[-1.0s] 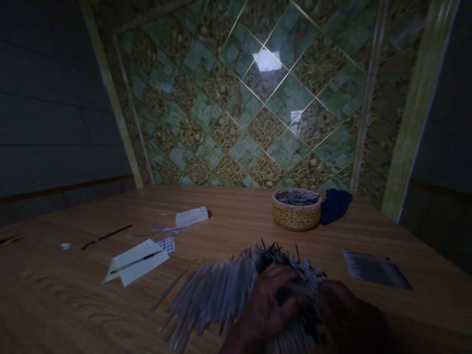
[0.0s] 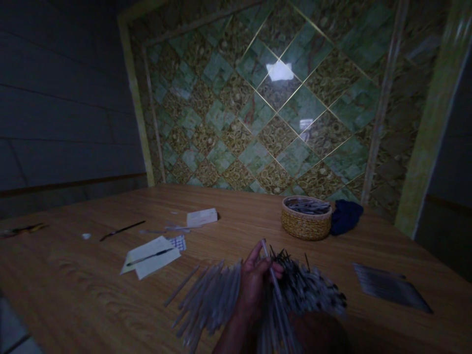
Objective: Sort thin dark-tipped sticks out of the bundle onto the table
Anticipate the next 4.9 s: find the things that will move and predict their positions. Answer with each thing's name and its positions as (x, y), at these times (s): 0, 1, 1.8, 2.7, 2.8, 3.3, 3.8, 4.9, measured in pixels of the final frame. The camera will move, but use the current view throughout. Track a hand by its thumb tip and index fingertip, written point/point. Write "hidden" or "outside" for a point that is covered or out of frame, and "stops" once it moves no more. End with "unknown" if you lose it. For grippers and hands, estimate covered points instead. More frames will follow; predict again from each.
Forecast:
translucent plastic tube: (271, 272) (289, 269) (299, 278) (312, 300) (312, 300) (313, 293) (287, 277) (277, 281)
thin dark stick: hidden (333, 264) (337, 272) (343, 279) (342, 279) hidden hidden hidden
left hand: (273, 256)/(263, 243) (294, 273)/(296, 267) (304, 283)/(309, 289) (315, 298)/(317, 319) (314, 297)/(318, 317) (310, 289)/(317, 308) (291, 264)/(288, 248) (277, 255)/(272, 257)

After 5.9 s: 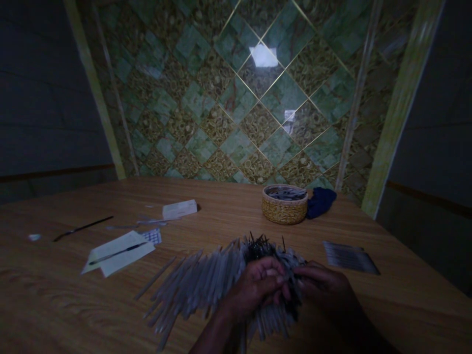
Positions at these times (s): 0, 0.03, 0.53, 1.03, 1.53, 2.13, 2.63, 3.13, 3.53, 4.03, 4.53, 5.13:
translucent plastic tube: (285, 277) (285, 277) (287, 282) (287, 286) (289, 285) (292, 287) (291, 284) (292, 282) (292, 283) (289, 283) (293, 280) hidden
left hand: (285, 278)/(284, 277) (285, 279)/(284, 278) (291, 285)/(288, 288) (295, 290)/(288, 293) (297, 291)/(290, 295) (298, 297)/(291, 299) (296, 293)/(289, 295) (296, 293)/(289, 293) (297, 296)/(289, 294) (291, 295)/(294, 292) (284, 288)/(285, 295) (280, 282)/(285, 288)
right hand: (300, 284)/(291, 278) (300, 284)/(291, 279) (297, 289)/(286, 290) (296, 290)/(290, 302) (299, 293)/(292, 297) (295, 288)/(303, 309) (296, 286)/(304, 304) (297, 280)/(304, 299) (295, 282)/(302, 299) (297, 276)/(305, 297) (300, 269)/(308, 291) (302, 269)/(308, 292)

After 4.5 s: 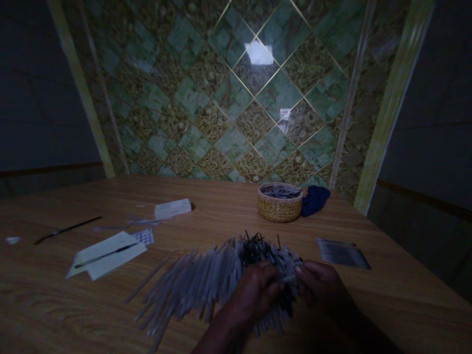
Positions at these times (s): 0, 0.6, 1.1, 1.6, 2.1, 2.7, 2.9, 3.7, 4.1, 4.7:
left hand: (278, 287)/(279, 293) (275, 281)/(280, 286) (277, 282)/(278, 290) (270, 270)/(270, 277) (273, 261)/(263, 267) (273, 261)/(265, 268) (270, 258)/(266, 264) (265, 251)/(264, 254) (264, 250)/(262, 253) (270, 257)/(268, 261)
right hand: (295, 267)/(302, 288) (296, 267)/(303, 289) (297, 265)/(304, 288) (294, 268)/(294, 285) (286, 295)/(281, 287) (294, 288)/(288, 284) (292, 285)/(290, 281) (284, 281)/(287, 281) (284, 281)/(288, 281) (283, 285)/(287, 285)

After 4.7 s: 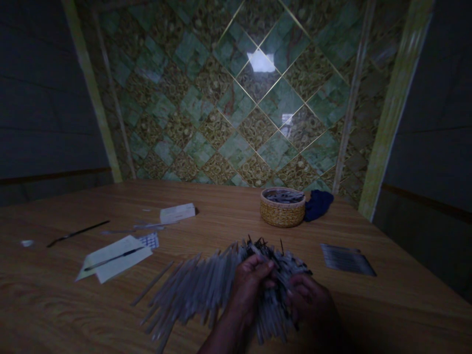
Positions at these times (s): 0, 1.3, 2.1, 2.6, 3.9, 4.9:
translucent plastic tube: (271, 270) (274, 271) (281, 293) (289, 293) hidden hidden
left hand: (274, 262)/(272, 265) (282, 267)/(276, 274) (287, 278)/(281, 286) (294, 285)/(289, 303) (261, 256)/(258, 270) (257, 255)/(255, 269)
right hand: (286, 290)/(291, 290) (290, 290)/(291, 295) (289, 294)/(279, 279) (301, 293)/(302, 297) (327, 286)/(326, 296) (277, 324)/(278, 334)

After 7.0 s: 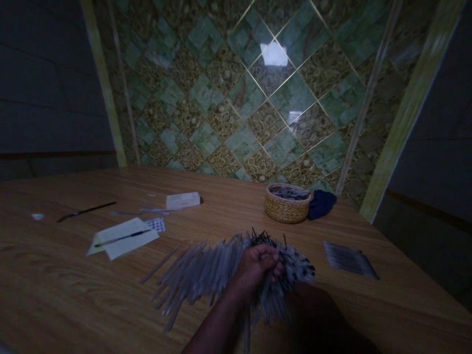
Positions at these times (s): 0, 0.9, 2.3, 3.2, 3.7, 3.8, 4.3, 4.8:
translucent plastic tube: (270, 275) (281, 272) (276, 272) (295, 270) (295, 271) (295, 271) (294, 272) (299, 280)
left hand: (281, 256)/(278, 256) (290, 270)/(286, 269) (285, 259)/(282, 257) (296, 276)/(295, 276) (296, 277)/(294, 276) (296, 276)/(294, 277) (296, 278)/(293, 279) (301, 289)/(298, 289)
right hand: (299, 307)/(291, 307) (329, 240)/(325, 242) (306, 309)/(303, 318) (303, 257)/(302, 260) (304, 258)/(304, 260) (304, 259)/(303, 260) (302, 261)/(301, 263) (306, 277)/(307, 279)

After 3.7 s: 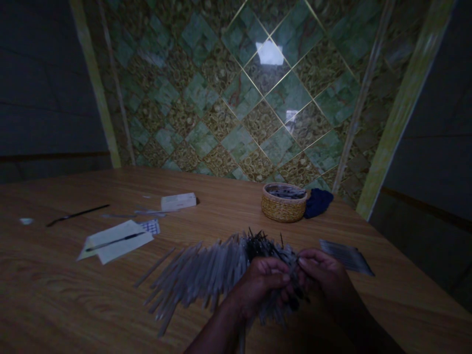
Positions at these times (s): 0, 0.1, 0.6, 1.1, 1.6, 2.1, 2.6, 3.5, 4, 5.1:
translucent plastic tube: (291, 271) (290, 272) (289, 273) (295, 280) (296, 280) (296, 280) (295, 282) (299, 274) (296, 275) (299, 281)
left hand: (290, 278)/(290, 277) (291, 277)/(290, 277) (291, 279)/(289, 279) (296, 290)/(293, 290) (299, 296)/(294, 295) (298, 293)/(293, 290) (298, 292)/(291, 290) (289, 289)/(290, 297) (286, 287)/(287, 291) (296, 297)/(295, 291)
right hand: (299, 259)/(299, 260) (299, 260)/(299, 260) (296, 261)/(297, 264) (301, 277)/(303, 279) (301, 272)/(309, 290) (300, 274)/(307, 285) (299, 272)/(309, 291) (305, 259)/(319, 282) (306, 258)/(317, 279) (308, 275)/(301, 270)

